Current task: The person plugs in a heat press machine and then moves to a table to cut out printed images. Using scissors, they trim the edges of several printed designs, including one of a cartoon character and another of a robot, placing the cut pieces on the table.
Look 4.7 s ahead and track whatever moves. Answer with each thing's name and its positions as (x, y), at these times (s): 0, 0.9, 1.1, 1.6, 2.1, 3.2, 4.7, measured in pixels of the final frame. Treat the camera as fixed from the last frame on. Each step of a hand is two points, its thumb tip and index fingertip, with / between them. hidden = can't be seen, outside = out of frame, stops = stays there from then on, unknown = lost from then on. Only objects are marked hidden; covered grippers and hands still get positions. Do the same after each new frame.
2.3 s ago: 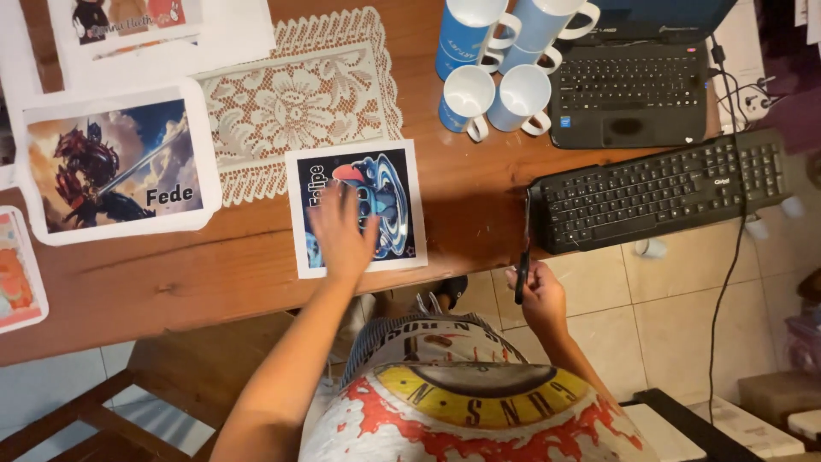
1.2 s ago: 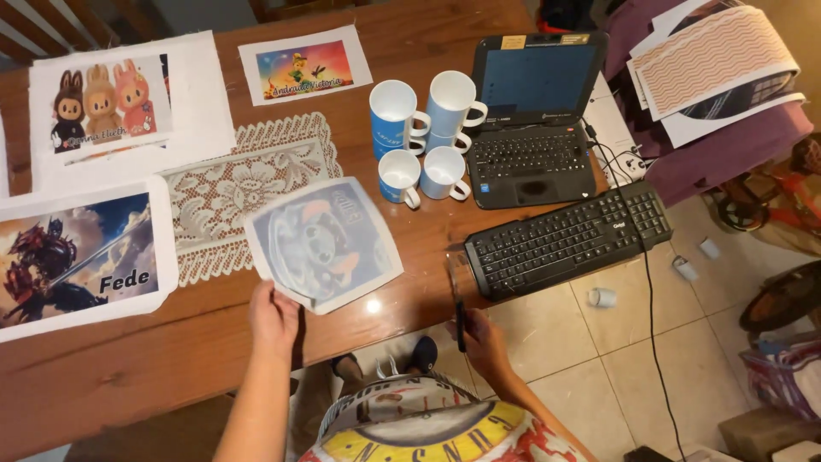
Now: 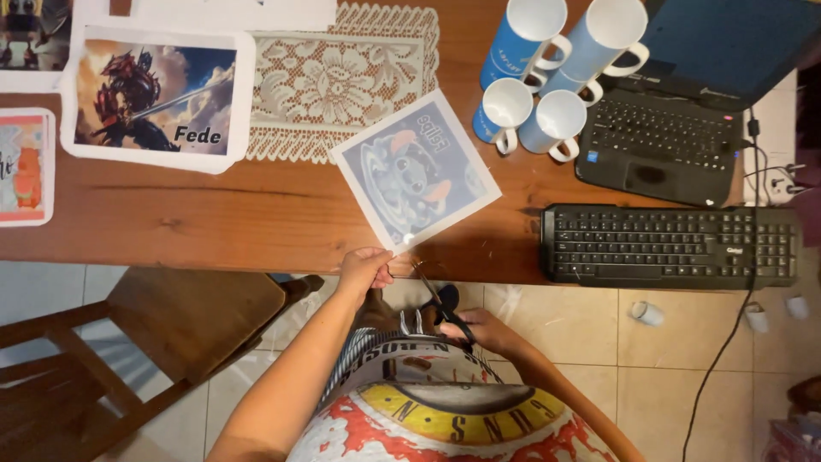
Stitch cartoon print labeled Felipe: (416, 171) (417, 173) (416, 174) (415, 175) (416, 179) (414, 186) (414, 193)
black-handled scissors: (439, 302) (417, 296) (417, 296) (417, 296) (414, 295) (408, 288) (400, 281)
left hand: (392, 254)/(390, 256) (388, 261)/(389, 261) (388, 262)/(389, 263) (391, 262)/(390, 264) (392, 266)/(391, 269) (391, 279)/(394, 278) (397, 286)/(397, 286)
right hand: (441, 330)/(455, 341) (405, 312)/(417, 323) (405, 312)/(418, 323) (405, 313)/(422, 325) (402, 313)/(420, 324) (398, 308)/(418, 317) (385, 299)/(405, 305)

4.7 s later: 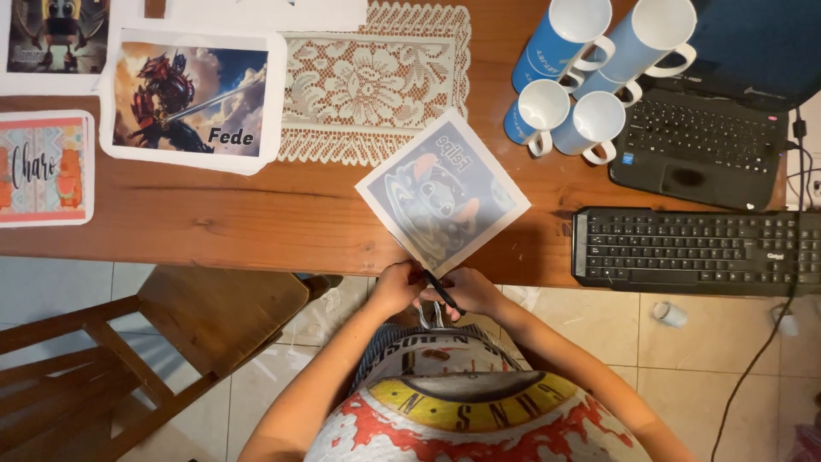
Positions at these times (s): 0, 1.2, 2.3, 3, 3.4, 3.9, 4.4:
Stitch cartoon print labeled Felipe: (444, 193) (438, 191) (436, 194) (436, 208) (461, 238) (484, 273) (520, 307)
black-handled scissors: (434, 282) (425, 276) (452, 250) (481, 255) (495, 275) (509, 277) (563, 310)
left hand: (426, 285)/(426, 286) (419, 281)/(419, 294) (333, 330)/(328, 324) (418, 278)/(439, 271) (451, 273)/(460, 267) (471, 273)/(469, 277) (514, 289)/(512, 291)
right hand: (419, 300)/(438, 306) (418, 283)/(426, 295) (457, 278)/(463, 270) (478, 267)/(488, 249) (479, 294)/(490, 270) (489, 300)/(503, 287) (548, 356)/(554, 327)

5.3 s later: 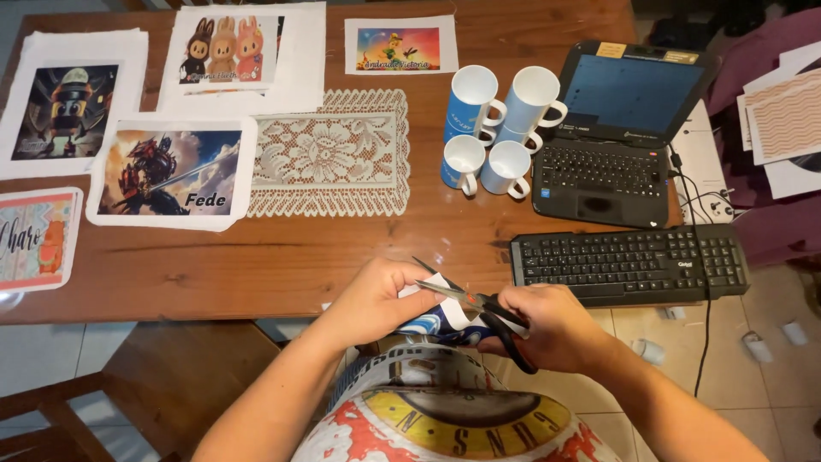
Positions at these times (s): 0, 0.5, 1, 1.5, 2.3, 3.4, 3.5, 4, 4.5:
Stitch cartoon print labeled Felipe: (430, 317) (423, 323) (419, 329) (416, 332) (416, 339) (434, 323) (451, 305) (398, 293) (412, 329)
black-handled scissors: (477, 305) (481, 306) (482, 309) (483, 309) (482, 313) (509, 259) (548, 244) (512, 285) (466, 300)
left hand: (446, 299)/(455, 297) (452, 298)/(457, 301) (442, 304)/(448, 297) (443, 311)/(448, 301) (441, 317)/(441, 309) (420, 340)/(417, 319) (393, 327)/(388, 319) (394, 278)/(401, 281) (420, 301)/(436, 297)
right hand: (481, 348)/(513, 324) (492, 343)/(530, 328) (491, 348)/(528, 330) (494, 348)/(528, 330) (497, 349)/(532, 328) (472, 294)/(495, 296) (504, 281)/(521, 282) (499, 331)/(524, 310) (472, 352)/(510, 321)

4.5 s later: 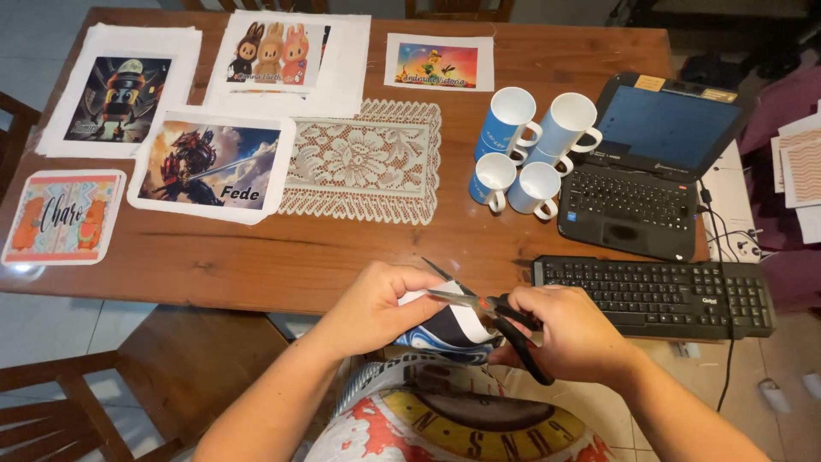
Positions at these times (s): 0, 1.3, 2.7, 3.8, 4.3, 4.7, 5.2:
Stitch cartoon print labeled Felipe: (436, 329) (430, 347) (441, 365) (417, 343) (409, 352) (415, 347) (423, 347)
left hand: (448, 301)/(463, 300) (449, 317)/(458, 310) (468, 344)/(465, 336) (443, 323)/(452, 328) (451, 323)/(460, 328) (450, 325)/(463, 318) (457, 323)/(465, 315)
right hand: (489, 359)/(530, 332) (507, 363)/(559, 341) (482, 365)/(505, 355) (482, 369)/(527, 336) (487, 367)/(534, 337) (506, 364)/(553, 338) (506, 361)/(556, 331)

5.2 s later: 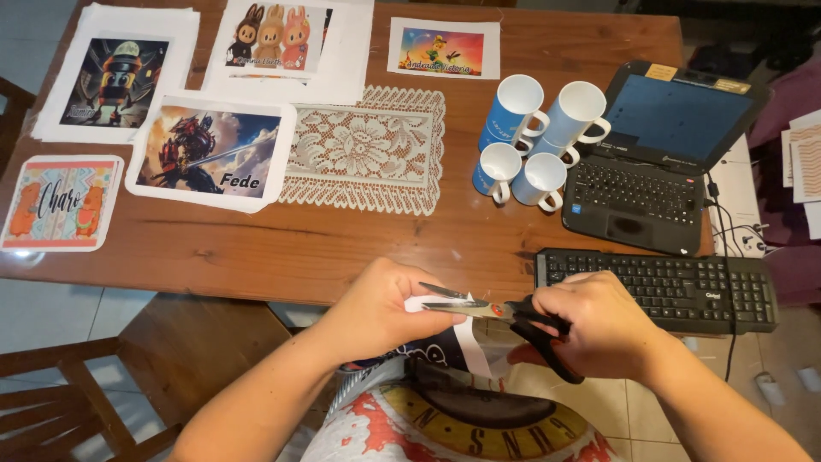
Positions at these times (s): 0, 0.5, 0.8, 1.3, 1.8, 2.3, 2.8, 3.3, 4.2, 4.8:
Stitch cartoon print labeled Felipe: (426, 344) (428, 344) (428, 351) (439, 338) (475, 291) (447, 308) (453, 331) (450, 339) (432, 356) (434, 362)
black-handled scissors: (502, 311) (502, 310) (500, 313) (478, 295) (571, 263) (517, 292) (493, 301) (504, 306) (506, 316) (502, 317)
left hand: (462, 320)/(470, 312) (456, 318)/(451, 316) (457, 322)/(452, 317) (462, 327)/(457, 322) (380, 281)/(379, 282) (444, 279)/(447, 291) (463, 304)/(475, 310) (462, 306)/(466, 315) (464, 322)/(467, 316) (460, 331)/(451, 334)
right hand: (509, 357)/(560, 329) (517, 344)/(563, 326) (523, 330)/(563, 330) (469, 340)/(485, 325) (539, 290)/(577, 306) (511, 345)/(556, 320) (492, 354)/(538, 324) (510, 345)/(556, 335) (516, 348)/(565, 341) (512, 345)/(565, 341)

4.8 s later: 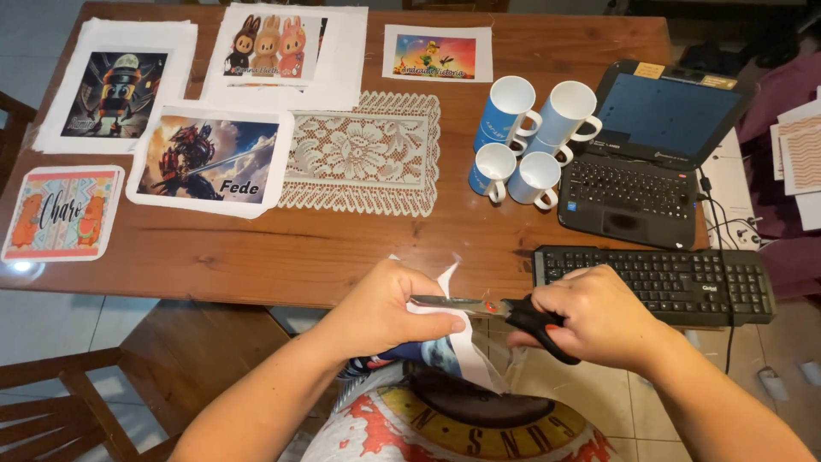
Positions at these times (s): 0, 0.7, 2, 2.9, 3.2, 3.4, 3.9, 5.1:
Stitch cartoon print labeled Felipe: (427, 345) (418, 320) (308, 210) (319, 204) (319, 204) (323, 214) (397, 211) (383, 216)
black-handled scissors: (496, 308) (509, 268) (460, 236) (576, 315) (552, 317) (552, 320) (527, 324) (472, 319)
left hand: (455, 321)/(446, 324) (435, 282)/(443, 283) (325, 272)/(311, 249) (507, 375)/(524, 370) (404, 240)/(408, 217) (372, 245)/(361, 216) (454, 237)/(432, 211) (366, 292)/(360, 271)
right hand: (506, 334)/(558, 329) (488, 344)/(475, 304) (440, 231)/(463, 214) (540, 322)/(536, 313) (528, 329)/(532, 339) (528, 332)/(533, 328) (510, 340)/(515, 336) (461, 339)/(472, 351)

